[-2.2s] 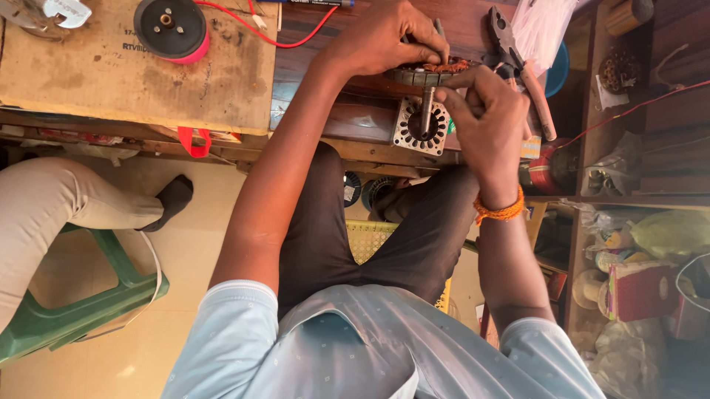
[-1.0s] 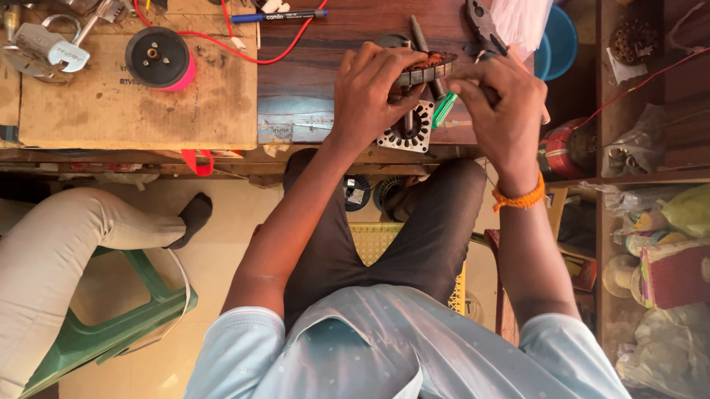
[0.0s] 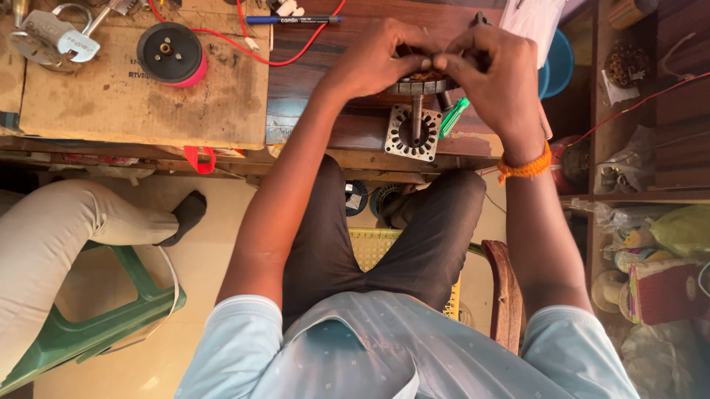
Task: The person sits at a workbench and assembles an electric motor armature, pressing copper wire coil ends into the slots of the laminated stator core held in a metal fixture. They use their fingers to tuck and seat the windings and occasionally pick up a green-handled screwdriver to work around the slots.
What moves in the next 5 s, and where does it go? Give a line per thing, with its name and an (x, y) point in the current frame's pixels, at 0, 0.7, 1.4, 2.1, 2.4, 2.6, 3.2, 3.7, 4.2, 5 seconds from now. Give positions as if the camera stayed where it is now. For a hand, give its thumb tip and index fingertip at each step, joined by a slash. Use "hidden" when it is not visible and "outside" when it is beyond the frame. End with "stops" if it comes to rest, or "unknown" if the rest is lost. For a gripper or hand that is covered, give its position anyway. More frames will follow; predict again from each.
round stator with copper windings on a shaft: (419, 83) (446, 80) (425, 81) (427, 81) (422, 84) (416, 86) (442, 80) (431, 84) stops
left hand: (432, 62)/(441, 52) (444, 66)/(455, 57) (424, 99)/(428, 65) (442, 64)/(424, 23) (430, 65)/(438, 56) (415, 72)/(424, 62) (435, 71)/(447, 62) (431, 112)/(439, 65) (427, 102)/(427, 67) (442, 64)/(448, 50)
right hand: (444, 58)/(452, 52) (446, 117)/(447, 113) (472, 96)/(473, 89) (452, 37)/(453, 33) (450, 50)/(458, 48) (434, 86)/(437, 78) (443, 101)/(452, 99) (439, 125)/(441, 122) (458, 94)/(461, 94) (456, 44)/(470, 44)

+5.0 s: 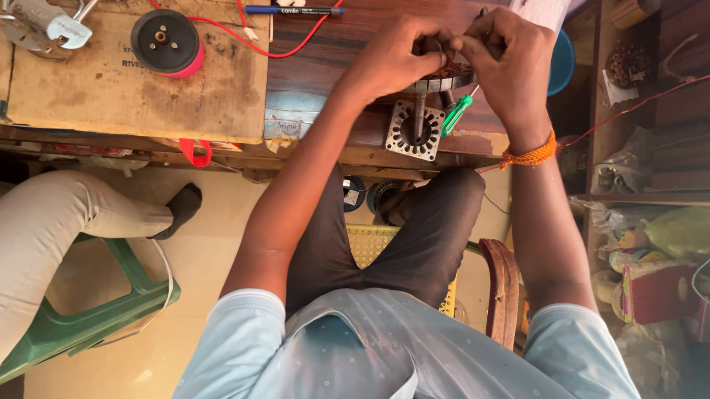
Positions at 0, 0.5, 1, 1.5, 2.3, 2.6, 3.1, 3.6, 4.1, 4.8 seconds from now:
left hand: (445, 60)/(452, 46) (436, 67)/(448, 58) (434, 111)/(446, 61) (432, 97)/(435, 67) (447, 59)/(449, 49) (427, 69)/(435, 62) (433, 65)/(440, 55) (443, 94)/(442, 63) (441, 97)/(433, 63) (425, 65)/(436, 57)
right hand: (461, 40)/(475, 40) (444, 102)/(453, 99) (444, 110)/(448, 112) (482, 96)/(480, 93) (463, 39)/(475, 40) (447, 84)/(454, 75) (430, 117)/(433, 112) (473, 107)/(477, 109) (462, 59)/(464, 62) (447, 75)/(456, 71)

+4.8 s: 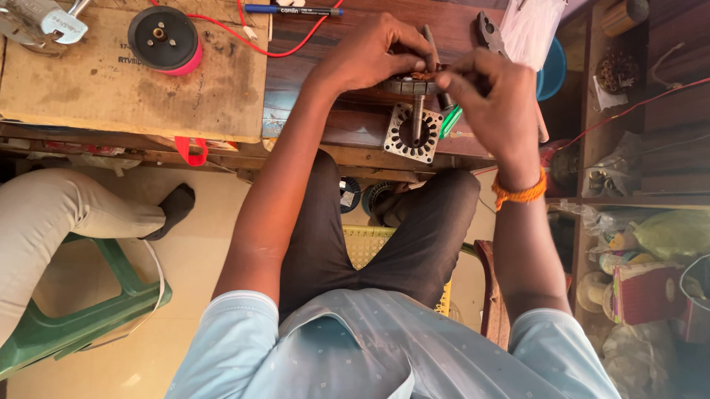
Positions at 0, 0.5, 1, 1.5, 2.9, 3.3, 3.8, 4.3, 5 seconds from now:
left hand: (421, 68)/(432, 60) (439, 78)/(432, 68) (432, 99)/(435, 64) (428, 99)/(429, 68) (432, 100)/(426, 68) (434, 100)/(442, 66) (433, 95)/(431, 68) (439, 99)/(428, 65) (427, 70)/(432, 62)
right hand: (442, 77)/(451, 74) (432, 116)/(433, 112) (454, 107)/(455, 103) (466, 72)/(464, 69) (434, 123)/(436, 121) (464, 103)/(469, 100) (457, 77)/(461, 75) (457, 45)/(458, 44) (433, 100)/(439, 93)

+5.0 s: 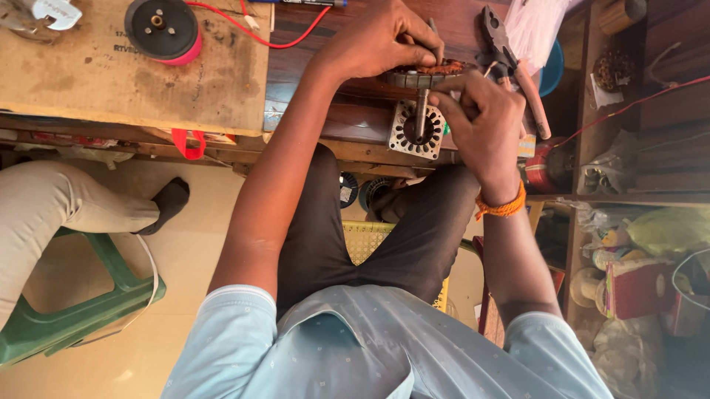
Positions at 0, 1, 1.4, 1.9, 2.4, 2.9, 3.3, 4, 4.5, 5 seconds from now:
round stator with copper windings on a shaft: (426, 76) (425, 60) (421, 62) (426, 62) (434, 65) (436, 62) (430, 62) (427, 64) (425, 64) (423, 67)
left hand: (429, 64)/(434, 56) (428, 79)/(441, 43) (426, 78)/(430, 42) (449, 57)/(437, 27) (436, 48)/(441, 48) (439, 54)/(440, 40) (433, 82)/(440, 47) (431, 79)/(429, 46) (435, 41)/(440, 32) (418, 50)/(429, 44)
right hand: (436, 95)/(442, 88) (453, 85)/(455, 77) (460, 59)/(465, 58) (453, 19)/(459, 15) (455, 71)/(464, 64) (429, 105)/(427, 101) (451, 102)/(452, 95) (467, 43)/(469, 43) (462, 22)/(466, 19) (432, 83)/(439, 78)

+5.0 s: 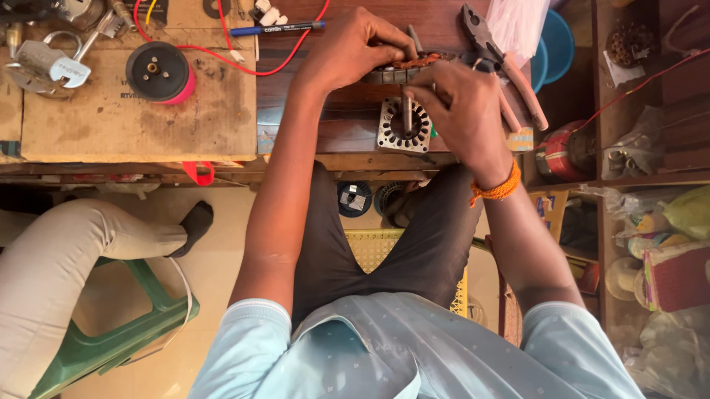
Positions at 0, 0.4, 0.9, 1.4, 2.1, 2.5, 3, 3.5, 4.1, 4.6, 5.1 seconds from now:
left hand: (400, 58)/(410, 50) (409, 96)/(405, 58) (415, 86)/(405, 57) (416, 92)/(404, 56) (417, 56)/(419, 40) (421, 52)/(429, 42) (408, 58)/(419, 48) (419, 101)/(423, 55) (417, 82)/(411, 53) (434, 44)/(428, 22) (402, 56)/(411, 50)
right hand: (411, 89)/(418, 83) (413, 117)/(413, 111) (458, 84)/(460, 81) (438, 38)/(443, 42) (434, 30)/(444, 28) (428, 49)/(437, 45) (419, 94)/(427, 91) (431, 120)/(429, 115) (444, 52)/(449, 52) (439, 22)/(447, 23) (411, 90)/(418, 85)

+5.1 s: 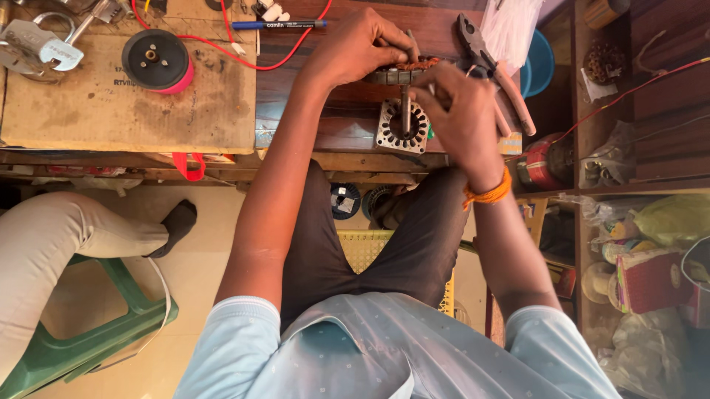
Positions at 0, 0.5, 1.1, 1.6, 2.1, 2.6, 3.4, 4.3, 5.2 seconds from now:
round stator with copper windings on a shaft: (407, 73) (388, 73) (358, 66) (325, 51) (387, 70) (406, 72) (415, 71) (418, 72) (412, 74)
left hand: (403, 60)/(412, 54) (379, 93)/(389, 61) (360, 81)/(356, 57) (330, 63)/(324, 42) (392, 84)/(386, 58) (412, 85)/(408, 58) (434, 50)/(416, 46) (425, 97)/(411, 55) (427, 86)/(419, 60)
right hand: (413, 92)/(420, 87) (392, 119)/(390, 112) (391, 95)/(393, 88) (384, 86)/(383, 78) (421, 100)/(421, 92) (440, 103)/(440, 99) (441, 31)/(459, 36) (429, 113)/(429, 111) (452, 60)/(454, 62)

